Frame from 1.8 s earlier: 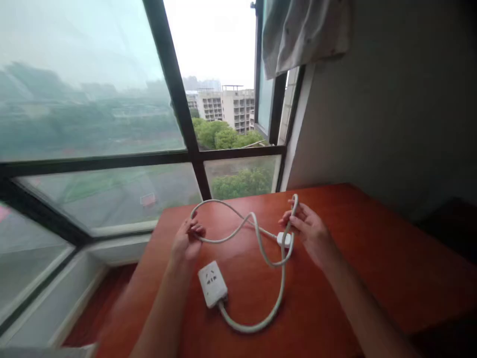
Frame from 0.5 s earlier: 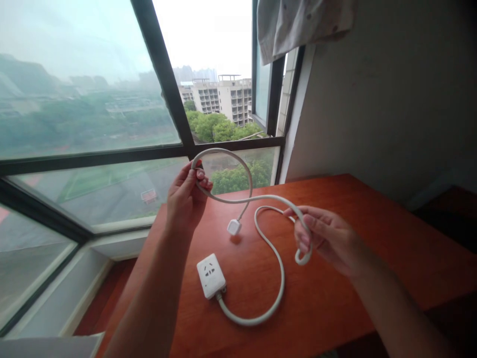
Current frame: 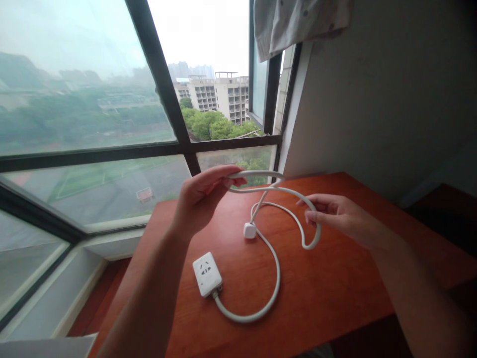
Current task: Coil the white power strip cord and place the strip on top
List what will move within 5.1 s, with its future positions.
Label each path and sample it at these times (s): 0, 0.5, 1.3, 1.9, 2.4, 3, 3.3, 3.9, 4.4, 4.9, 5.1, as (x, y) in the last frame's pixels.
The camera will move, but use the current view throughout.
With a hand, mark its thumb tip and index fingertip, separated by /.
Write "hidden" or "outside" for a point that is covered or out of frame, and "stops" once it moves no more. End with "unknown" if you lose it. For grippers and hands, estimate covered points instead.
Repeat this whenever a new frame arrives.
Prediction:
white power strip with cord: (257, 234) (278, 250) (277, 235) (263, 234) (252, 235) (254, 235) (261, 231) (245, 232) (238, 241) stops
left hand: (233, 183)/(236, 171) (315, 309)/(330, 300) (257, 290)/(262, 290) (223, 244)/(226, 244) (234, 235)/(235, 239) (232, 237)/(233, 241) (244, 244)/(245, 246) unknown
right hand: (306, 215)/(298, 209) (310, 231)/(298, 217) (331, 195)/(322, 186) (296, 209)/(286, 207) (277, 215)/(272, 211) (290, 230)/(283, 213) (300, 224)/(296, 207) (260, 259)/(249, 233) (253, 274)/(240, 265) (260, 245)/(256, 237) (264, 242)/(260, 237)

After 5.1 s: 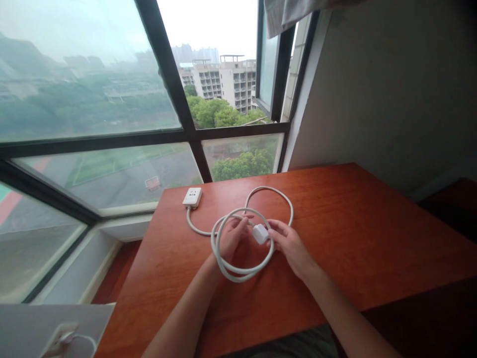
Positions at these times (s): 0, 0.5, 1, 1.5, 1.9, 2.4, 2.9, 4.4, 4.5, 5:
white power strip with cord: (241, 231) (248, 224) (246, 226) (246, 228) (243, 223) (245, 222) (237, 223) (239, 219) stops
left hand: (249, 219)/(253, 217) (233, 214)/(237, 214) (236, 215)/(239, 220) (236, 215)/(237, 221) (215, 212)/(215, 216) (215, 216)/(216, 216) (213, 214)/(214, 212) (218, 217)/(219, 210) (223, 217)/(224, 211) (227, 217)/(231, 211)
right hand: (268, 229)/(264, 224) (281, 221)/(279, 216) (270, 234)/(267, 207) (257, 221)/(254, 220) (288, 207)/(285, 206) (309, 212)/(306, 209) (254, 227)/(251, 221) (294, 207)/(290, 201) stops

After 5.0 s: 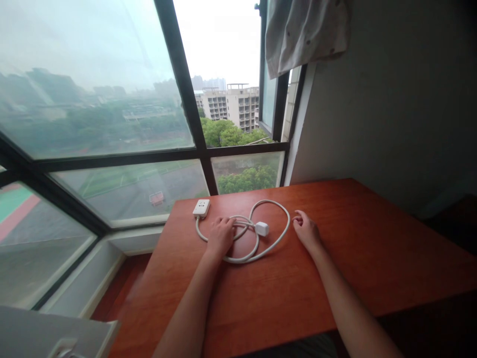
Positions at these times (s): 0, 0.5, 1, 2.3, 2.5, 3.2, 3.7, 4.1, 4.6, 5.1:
white power strip with cord: (243, 230) (242, 231) (241, 232) (240, 232) (240, 233) (241, 232) (240, 231) (239, 231) (242, 237) (245, 243)
left hand: (233, 227)/(236, 222) (231, 223)/(236, 219) (231, 224)/(237, 218) (237, 222)/(239, 222) (232, 221)/(234, 222) (245, 228)/(245, 229) (248, 230)/(250, 234) (243, 226)/(245, 230) (250, 240)/(258, 250) (267, 271)/(269, 287)
right hand: (296, 220)/(294, 212) (298, 219)/(297, 211) (245, 227)/(244, 230) (241, 231)/(236, 229) (253, 223)/(249, 223) (250, 233)/(247, 230) (251, 233)/(246, 232) (249, 241)/(244, 232) (262, 215)/(256, 208) (259, 245)/(244, 220)

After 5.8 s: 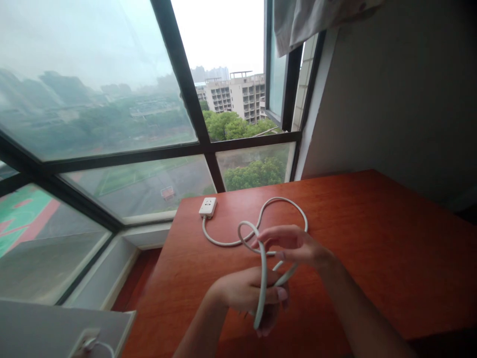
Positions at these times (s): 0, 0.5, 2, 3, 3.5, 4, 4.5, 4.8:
white power strip with cord: (259, 249) (261, 232) (258, 237) (259, 232) (257, 223) (262, 223) (267, 221) (267, 221)
left hand: (289, 294)/(286, 311) (264, 245)/(271, 256) (240, 239)/(240, 260) (229, 238)/(231, 258) (261, 241)/(262, 249) (283, 247)/(281, 250) (287, 247)/(285, 246) (289, 248)/(287, 245)
right hand: (277, 256)/(260, 238) (279, 211)/(278, 206) (275, 220)/(268, 212) (269, 221)/(264, 213) (269, 217)/(265, 211) (283, 205)/(281, 213) (300, 223)/(299, 220) (302, 224)/(299, 218)

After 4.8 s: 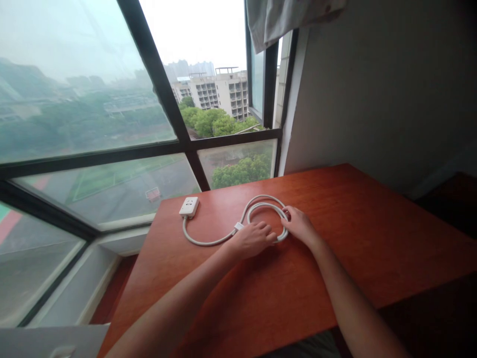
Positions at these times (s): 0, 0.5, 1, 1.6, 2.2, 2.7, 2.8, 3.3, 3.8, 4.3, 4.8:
white power strip with cord: (250, 218) (253, 209) (226, 214) (212, 224) (218, 225) (216, 229) (216, 229) (224, 220) (225, 218) (227, 218) (229, 220)
left hand: (271, 242)/(270, 240) (263, 217)/(257, 223) (194, 197)/(197, 209) (184, 208)/(190, 220) (197, 209)/(206, 221) (194, 216)/(203, 225) (195, 217)/(203, 224) (211, 209)/(217, 216) (221, 216)/(218, 213) (227, 217)/(220, 213) (226, 221)/(218, 206)
right hand: (284, 219)/(281, 213) (297, 198)/(294, 193) (273, 201)/(254, 204) (245, 211)/(239, 207) (246, 214)/(242, 218) (223, 246)/(233, 227) (222, 249)/(232, 226) (243, 217)/(248, 216) (248, 214)/(248, 212) (250, 210)/(250, 211) (248, 214)/(253, 210)

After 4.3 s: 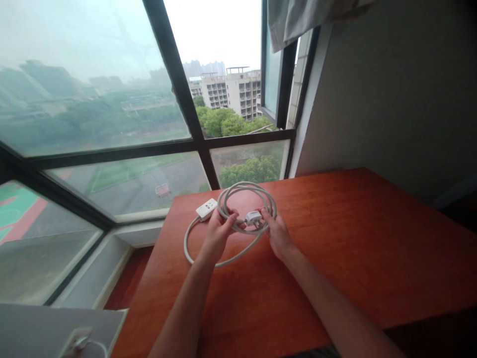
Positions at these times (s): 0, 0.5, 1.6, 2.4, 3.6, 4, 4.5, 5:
white power strip with cord: (238, 217) (241, 219) (242, 224) (243, 228) (242, 219) stops
left hand: (239, 216)/(232, 212) (238, 220)/(230, 204) (242, 219)/(234, 199) (239, 218)/(236, 221) (235, 215)/(232, 218) stops
right hand: (262, 210)/(261, 211) (260, 214)/(265, 210) (261, 211)/(264, 212) (264, 208)/(261, 213) (255, 218)/(261, 207) (259, 212)/(263, 213) stops

